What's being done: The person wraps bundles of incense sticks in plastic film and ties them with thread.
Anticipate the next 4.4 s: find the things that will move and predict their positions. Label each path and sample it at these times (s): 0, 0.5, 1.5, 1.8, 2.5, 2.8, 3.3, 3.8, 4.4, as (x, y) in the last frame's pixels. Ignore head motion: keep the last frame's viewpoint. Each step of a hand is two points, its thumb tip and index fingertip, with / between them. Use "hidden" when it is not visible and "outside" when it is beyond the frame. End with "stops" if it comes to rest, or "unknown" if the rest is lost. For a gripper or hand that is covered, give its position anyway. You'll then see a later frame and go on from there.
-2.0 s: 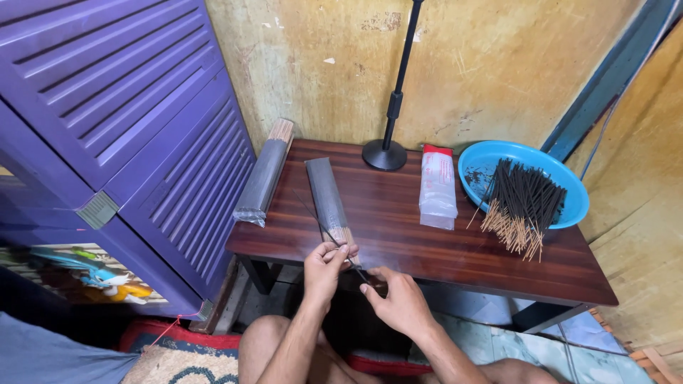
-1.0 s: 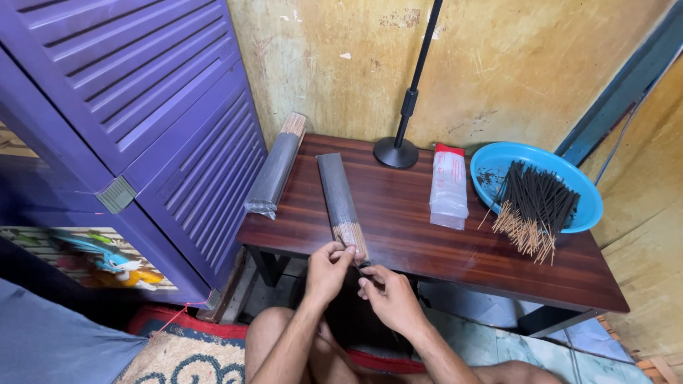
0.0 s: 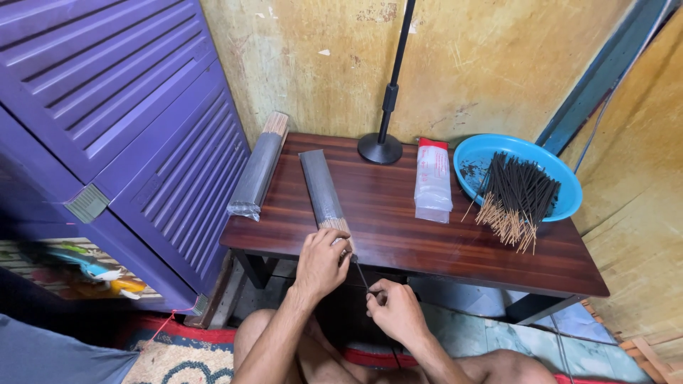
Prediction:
single black incense stick: (380, 311) (376, 319) (362, 318) (366, 311) (367, 283) (362, 269) (355, 256) (349, 238) (343, 224)
left hand: (347, 255)/(347, 248) (356, 270)/(354, 276) (346, 272)/(343, 286) (336, 232)/(332, 232) (343, 228)/(337, 202) stops
right hand: (373, 299)/(370, 297) (367, 284)/(363, 282) (356, 280)/(349, 280) (357, 282)/(357, 278) (359, 270)/(358, 273) (361, 273)/(360, 276) (364, 275)/(360, 280) (361, 267)/(360, 275) (358, 260)/(356, 268)

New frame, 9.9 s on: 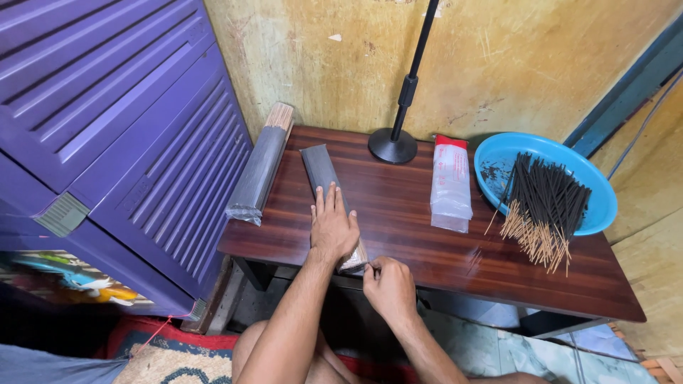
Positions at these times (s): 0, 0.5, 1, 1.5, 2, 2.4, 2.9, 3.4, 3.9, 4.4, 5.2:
plastic-wrapped incense bundle: (329, 203) (330, 201) (330, 202) (328, 203) (329, 202) (332, 206) (331, 204) (341, 199) (354, 207) (353, 202) (367, 205)
left hand: (352, 215)/(335, 191) (352, 214)/(335, 190) (352, 216)/(337, 192) (352, 217)/(337, 192) (353, 216)/(337, 191) (347, 210)/(336, 190) (337, 218)/(322, 191) (328, 212)/(322, 193) (337, 212)/(331, 192) (344, 222)/(346, 200) (322, 208)/(330, 204)
right hand: (371, 270)/(373, 270) (370, 268)/(375, 271) (368, 267)/(371, 269) (369, 268)/(371, 267) (372, 266)/(373, 265) (373, 267)/(377, 259) (350, 244)/(364, 217) (343, 243)/(363, 213) (377, 226)/(389, 213) (342, 275)/(361, 226) (370, 235)/(379, 206)

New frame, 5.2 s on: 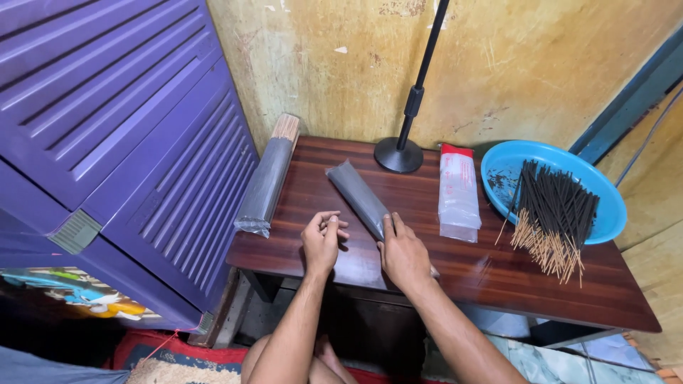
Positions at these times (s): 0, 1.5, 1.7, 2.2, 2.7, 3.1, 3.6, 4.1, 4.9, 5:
plastic-wrapped incense bundle: (377, 215) (369, 232) stops
single black incense stick: (510, 211) (510, 211) (510, 211) (510, 211) (510, 211) (510, 211) (521, 214) (429, 286) (359, 262) (359, 261)
left hand: (333, 219)/(340, 215) (363, 237)/(364, 209) (374, 243)/(376, 217) (376, 244)/(374, 217) (377, 244)/(374, 216) (430, 242)/(432, 236) (493, 243)/(486, 246) (427, 280)/(422, 283) (362, 271)/(367, 261) (365, 276)/(366, 268)
right hand: (381, 245)/(389, 217) (393, 279)/(406, 238) (397, 321)/(404, 251) (392, 320)/(402, 250) (393, 319)/(408, 257) (506, 279)/(508, 288) (509, 282)/(512, 290) (443, 266)/(442, 261) (397, 333)/(391, 326) (393, 324)/(399, 304)

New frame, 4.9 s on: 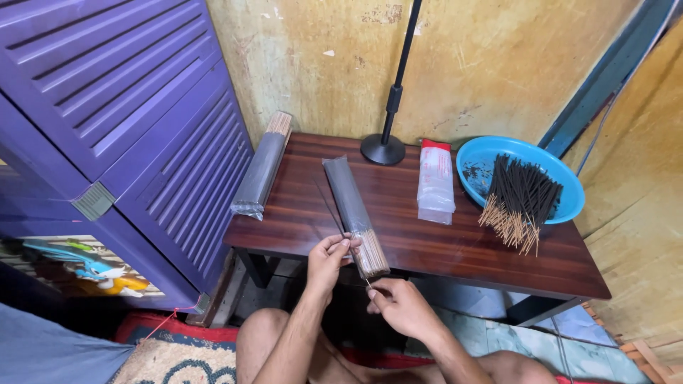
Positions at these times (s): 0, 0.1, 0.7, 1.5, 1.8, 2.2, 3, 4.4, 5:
plastic-wrapped incense bundle: (352, 214) (352, 214) (352, 214) (352, 216) (350, 206) (348, 203) stops
single black incense stick: (341, 235) (342, 233) (361, 281) (400, 305) (401, 314) (398, 319) (390, 322) (380, 266) (367, 247)
left hand: (345, 244)/(350, 237) (347, 248)/(349, 242) (329, 242)/(334, 238) (374, 275)/(362, 232) (366, 264)/(362, 232) (362, 255)/(363, 253) (368, 260)/(372, 266) (359, 227)/(356, 204) (359, 226)/(356, 201)
right hand: (375, 295)/(370, 291) (371, 287)/(378, 271) (378, 298)/(373, 307) (391, 280)/(387, 276) (392, 288)/(389, 285) (390, 297)/(386, 300) (381, 291)/(378, 288) (376, 270)/(375, 272) (375, 273)/(371, 280)

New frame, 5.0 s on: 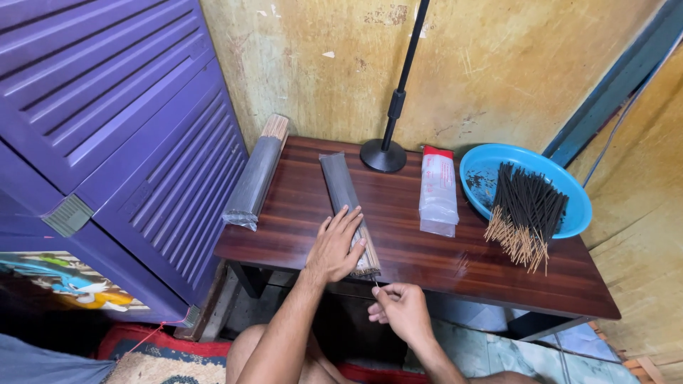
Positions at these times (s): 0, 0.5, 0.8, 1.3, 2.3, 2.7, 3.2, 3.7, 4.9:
single black incense stick: (369, 265) (364, 244) (361, 229) hidden hidden hidden hidden hidden hidden
right hand: (377, 292)/(373, 299) (381, 299)/(377, 305) (374, 273)/(368, 276) (372, 270)/(369, 276) (376, 275)/(390, 263) (376, 274)/(390, 263) (375, 276)/(389, 264) (373, 274)/(388, 266) (368, 276)/(386, 269)

